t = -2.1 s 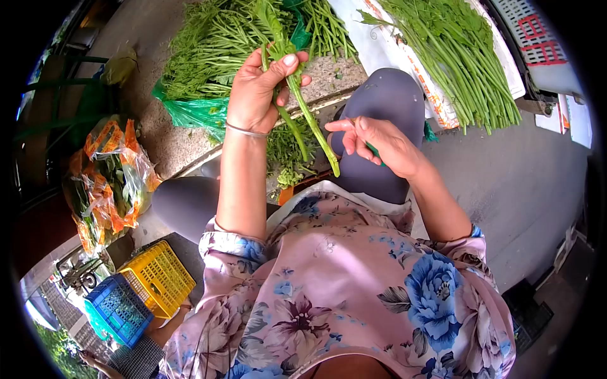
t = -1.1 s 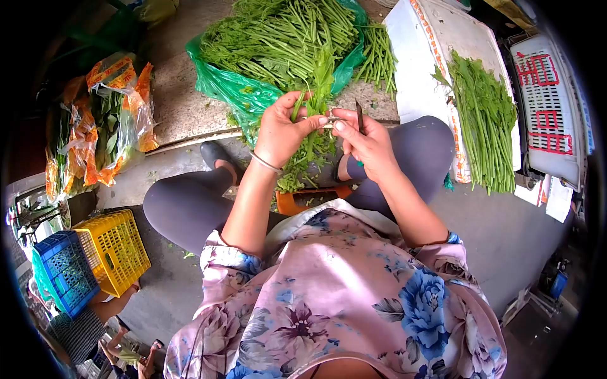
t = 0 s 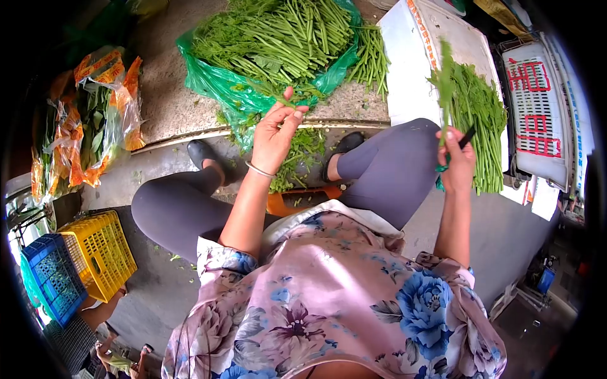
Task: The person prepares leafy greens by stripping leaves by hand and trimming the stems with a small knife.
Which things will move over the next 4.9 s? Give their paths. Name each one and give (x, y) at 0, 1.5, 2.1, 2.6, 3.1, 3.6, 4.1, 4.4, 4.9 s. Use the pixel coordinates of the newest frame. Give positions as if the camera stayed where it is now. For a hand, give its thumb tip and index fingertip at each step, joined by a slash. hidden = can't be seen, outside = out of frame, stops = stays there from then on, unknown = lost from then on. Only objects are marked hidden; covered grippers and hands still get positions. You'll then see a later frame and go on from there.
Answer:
small knife with green handle: (459, 147) (353, 144) (351, 163) hidden hidden hidden hidden hidden hidden
bare green stem piece: (285, 101) (315, 125) (298, 147) (298, 143) (296, 135) (317, 134) hidden hidden hidden
left hand: (298, 115)/(304, 112) (319, 139)/(314, 124) (283, 112)/(287, 111) (284, 116)/(283, 115) (300, 123)/(298, 117) (321, 156)/(308, 122) (301, 131)/(296, 123) (309, 137)/(305, 130) (316, 144)/(313, 135)
right hand: (448, 133)/(444, 128) (348, 117)/(335, 119) (339, 130)/(335, 126) (308, 153)/(302, 153) (311, 166)/(311, 163) (316, 139)/(318, 143) (413, 89)/(411, 82) (465, 132)/(460, 123) (494, 146)/(495, 150)

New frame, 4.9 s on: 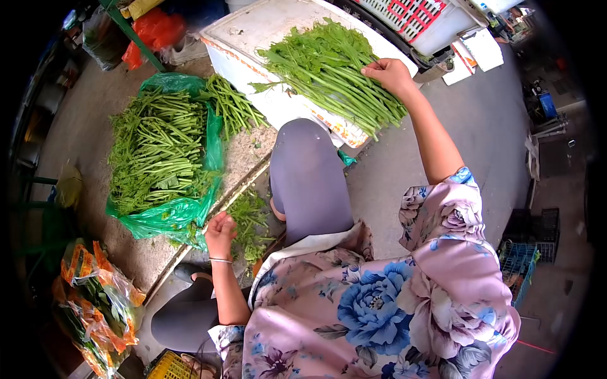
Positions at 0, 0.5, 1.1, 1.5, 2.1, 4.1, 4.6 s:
small knife with green handle: hidden hidden (418, 71) (411, 54) (405, 57) stops
bundle of trimmed leafy greens: (334, 74) (334, 74) (334, 74) (334, 74) (334, 74) (370, 41) (332, 57)
left hand: (229, 219)/(225, 213) (233, 220)/(230, 215) (239, 219)/(235, 215) (238, 191)/(238, 188) (341, 102)/(338, 110) (373, 66)/(365, 60) (361, 64)/(366, 83)
right hand: (365, 73)/(373, 74) (404, 74)/(407, 70) (409, 77)/(412, 73) (402, 60)/(409, 56) (386, 52)/(387, 72) (367, 78)/(362, 57) (364, 76)/(360, 83)

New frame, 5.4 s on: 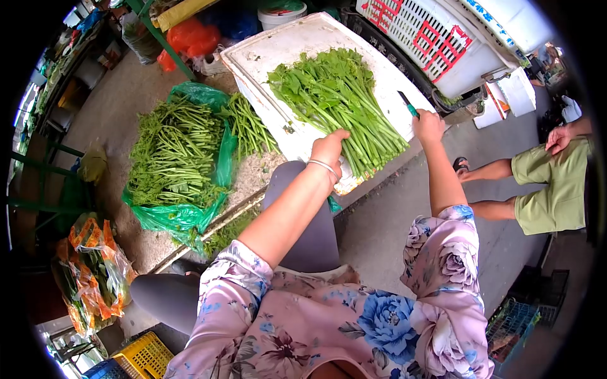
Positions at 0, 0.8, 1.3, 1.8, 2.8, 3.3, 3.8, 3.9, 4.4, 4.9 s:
small knife with green handle: (410, 106) (431, 122) (270, 137) (186, 142) (176, 195) (167, 241) (159, 241) stops
bundle of trimmed leafy greens: (340, 106) (243, 147) stops
thin leafy green stalk: hidden hidden hidden hidden (189, 200) (182, 237) (175, 238) (176, 238) (167, 229) (172, 238)
left hand: (346, 132)/(343, 134) (277, 171)/(281, 162) (159, 224)/(162, 220) (144, 235)/(147, 231) (172, 233)/(172, 229) (164, 234)/(170, 234) (159, 233)/(163, 236) (159, 234)/(163, 234) (157, 234)/(161, 231) (170, 239)/(169, 233)
right hand: (417, 118)/(419, 110) (435, 138)/(427, 118) (280, 154)/(274, 137) (188, 143)/(194, 139) (182, 189)/(186, 187) (173, 232)/(177, 229) (166, 232)/(169, 230) stops

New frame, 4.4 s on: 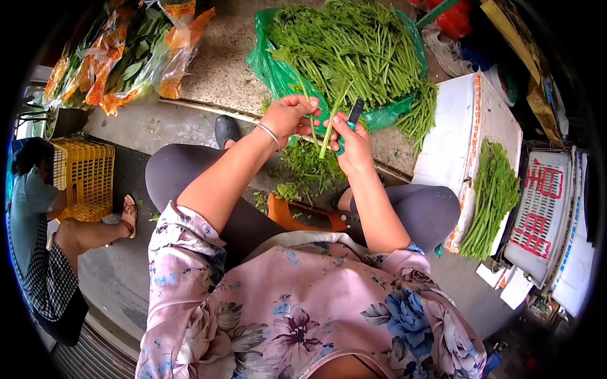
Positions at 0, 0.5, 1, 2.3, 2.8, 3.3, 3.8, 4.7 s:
small knife with green handle: (350, 123) (344, 125) (332, 120) hidden hidden (358, 136) hidden hidden
thin leafy green stalk: (334, 116) (322, 127) (320, 126) (319, 117) (319, 120) (324, 125) (325, 126) (309, 114)
left hand: (316, 104)/(318, 106) (324, 126)/(323, 118) (320, 130)/(320, 122) (292, 137)/(299, 132) (294, 143)/(300, 134) (302, 146)/(307, 135) (303, 156)/(309, 147) (318, 136)/(320, 130)
right hand: (336, 118)/(334, 114) (329, 119)/(330, 118) (332, 120)/(332, 112) (331, 108)/(336, 101) (371, 114)/(380, 104) (368, 121)/(350, 117) (389, 115)/(386, 119) (316, 178)/(314, 173)

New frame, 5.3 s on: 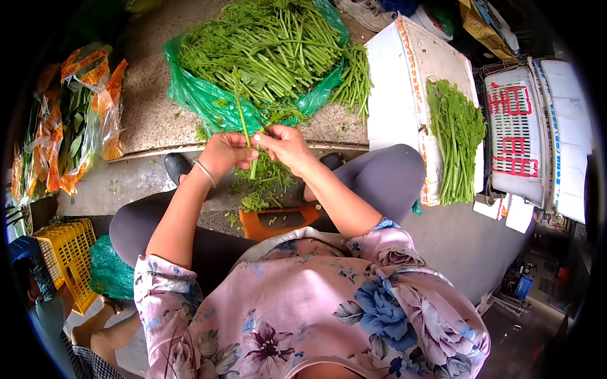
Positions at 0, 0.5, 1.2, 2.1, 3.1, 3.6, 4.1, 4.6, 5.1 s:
small knife with green handle: (267, 134) (293, 112) (465, 101) (314, 27) (279, 135) (286, 161) (279, 159) (290, 164) (279, 164)
thin leafy green stalk: (243, 121) (271, 105) (454, 117) hidden hidden hidden hidden hidden hidden
thin leafy green stalk: hidden hidden hidden (304, 22) (239, 111) (232, 137) (235, 134) (226, 126) (221, 124)
left hand: (256, 151)/(257, 144) (274, 155)/(276, 145) (284, 154)/(281, 141) (261, 135)/(259, 124) (251, 123)/(254, 129) (220, 114)/(228, 116) (219, 112)/(226, 116) (210, 109)/(212, 110) (209, 108)/(210, 107)
right hand: (259, 134)/(261, 137) (283, 112)/(287, 104) (454, 101)/(454, 99) (301, 33)/(308, 31) (272, 112)/(262, 113) (277, 148)/(271, 152) (265, 163)/(265, 164) (291, 147)/(272, 156) (282, 146)/(268, 149)

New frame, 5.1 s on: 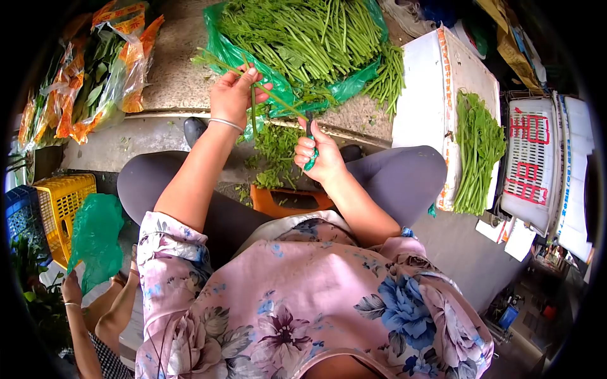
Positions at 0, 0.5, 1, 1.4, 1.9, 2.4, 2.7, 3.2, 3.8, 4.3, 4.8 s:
small knife with green handle: (310, 140) (302, 129) hidden hidden hidden hidden hidden (372, 22) (321, 113) (337, 82) (315, 70)
thin leafy green stalk: (261, 89) (267, 94) (494, 117) hidden hidden hidden hidden hidden hidden hidden hidden
short green stem piece: (253, 109) (262, 116) (279, 115) (301, 131) (343, 96) hidden hidden hidden hidden hidden hidden
small bunch of leafy stalks: hidden hidden hidden hidden hidden hidden (336, 13) (360, 11) (301, 70) (288, 68) (292, 87)
left hand: (253, 70)/(253, 70) (270, 79)/(271, 80) (283, 96)/(287, 94) (297, 99)/(298, 97) (298, 90)/(299, 95) (288, 82)/(290, 88) (286, 78)/(289, 83) (288, 85)/(290, 86) (307, 70)/(309, 69) (297, 79)/(297, 75) (289, 100)/(285, 91)
right hand: (317, 123)/(301, 123) (291, 134)/(297, 124) (478, 156)/(477, 154) (440, 148)/(440, 145) (351, 122)/(349, 118) (352, 36)/(358, 39) (327, 25)/(345, 26) (353, 22)/(362, 26) (301, 114)/(315, 106) (333, 85)/(325, 78) (311, 74)/(322, 65)

